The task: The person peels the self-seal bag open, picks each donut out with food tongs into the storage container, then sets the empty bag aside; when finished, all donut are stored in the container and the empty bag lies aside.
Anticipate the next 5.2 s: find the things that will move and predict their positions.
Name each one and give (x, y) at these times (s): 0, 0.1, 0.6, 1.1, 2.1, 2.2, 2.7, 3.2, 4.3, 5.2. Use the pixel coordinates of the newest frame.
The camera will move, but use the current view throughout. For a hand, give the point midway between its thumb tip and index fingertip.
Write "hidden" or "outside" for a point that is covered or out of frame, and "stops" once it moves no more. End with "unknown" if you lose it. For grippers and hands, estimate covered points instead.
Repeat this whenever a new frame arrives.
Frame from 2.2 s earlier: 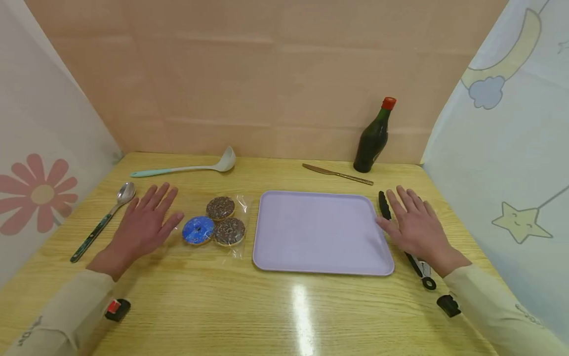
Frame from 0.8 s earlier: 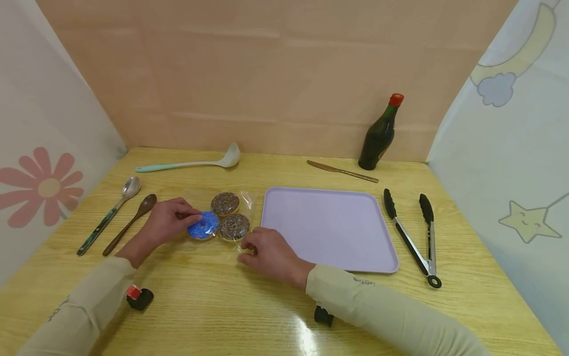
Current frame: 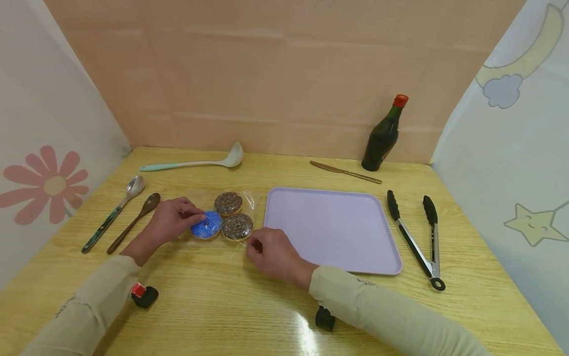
right hand: (250, 252) (252, 252) (259, 252) (261, 248) (267, 234) (268, 234) (261, 223) (255, 219) (261, 212) (269, 207)

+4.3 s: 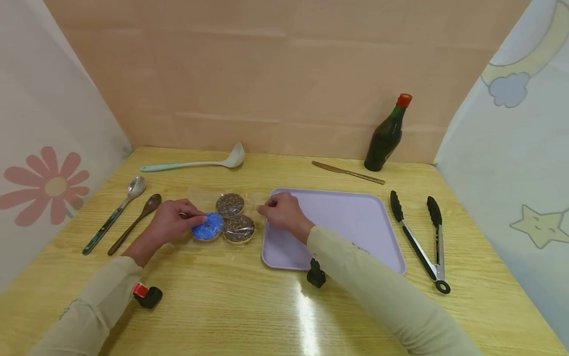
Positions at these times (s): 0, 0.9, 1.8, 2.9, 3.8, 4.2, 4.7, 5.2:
right hand: (263, 213) (271, 208) (262, 205) (267, 224) (267, 226) (267, 227) (290, 223) (384, 244)

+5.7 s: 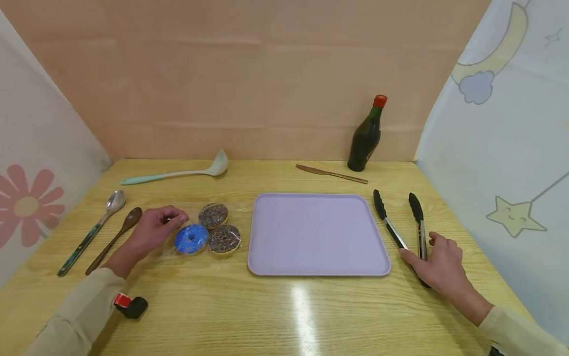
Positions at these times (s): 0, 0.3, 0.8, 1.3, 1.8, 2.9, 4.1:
black-tipped metal food tongs: (409, 238) (409, 238) (410, 235) (363, 223) (311, 230) (287, 231) (278, 238)
right hand: (425, 244) (421, 244) (417, 247) (380, 233) (330, 236) (303, 231) (296, 236)

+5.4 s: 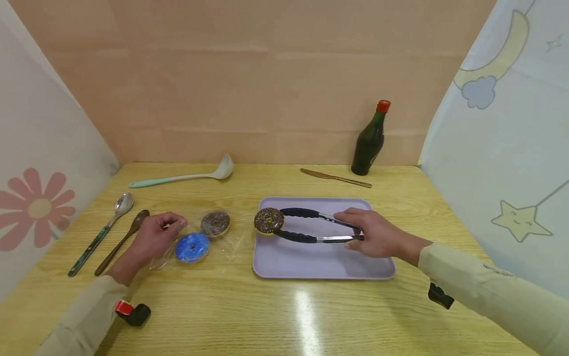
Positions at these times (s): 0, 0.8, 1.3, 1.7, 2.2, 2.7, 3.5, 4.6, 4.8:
chocolate sprinkle donut: (269, 222) (285, 216) stops
chocolate sprinkle donut: (215, 223) (215, 223) (215, 223) (215, 223) (215, 223) (214, 224) (229, 223) (301, 225) (317, 222)
black-tipped metal food tongs: (322, 227) (336, 224) (292, 235) (271, 235) (262, 236) (256, 237) (273, 240) (349, 252) (362, 248)
right hand: (344, 232) (356, 229) (316, 241) (291, 240) (282, 241) (276, 242) (298, 247) (376, 270) (390, 265)

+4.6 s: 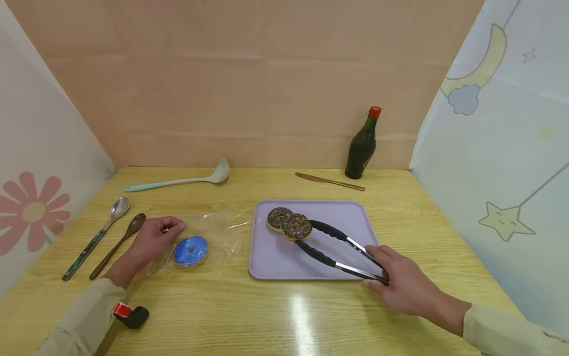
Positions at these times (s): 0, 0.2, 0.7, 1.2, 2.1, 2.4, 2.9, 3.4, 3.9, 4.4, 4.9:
chocolate sprinkle donut: (296, 226) (312, 223) (317, 217) stops
blue frosted donut: (190, 251) (190, 251) (190, 251) (190, 251) (190, 251) (190, 251) (190, 251) (190, 251) (193, 252) (212, 233) (244, 231)
black-tipped metal food tongs: (343, 252) (355, 248) (361, 243) (332, 238) (272, 240) (263, 243) (252, 245) (245, 247) (248, 248) (264, 238) (297, 243)
right hand: (369, 269) (382, 265) (385, 256) (356, 250) (295, 243) (286, 244) (273, 243) (268, 245) (270, 247) (289, 241) (321, 247)

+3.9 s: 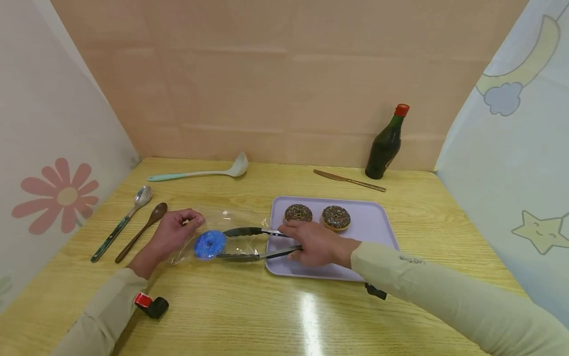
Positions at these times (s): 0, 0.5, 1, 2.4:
blue frosted donut: (211, 244) (230, 228) (261, 227) (371, 220)
black-tipped metal food tongs: (264, 244) (281, 235) (314, 242) (421, 256)
right hand: (286, 245) (306, 239) (339, 248) (451, 277)

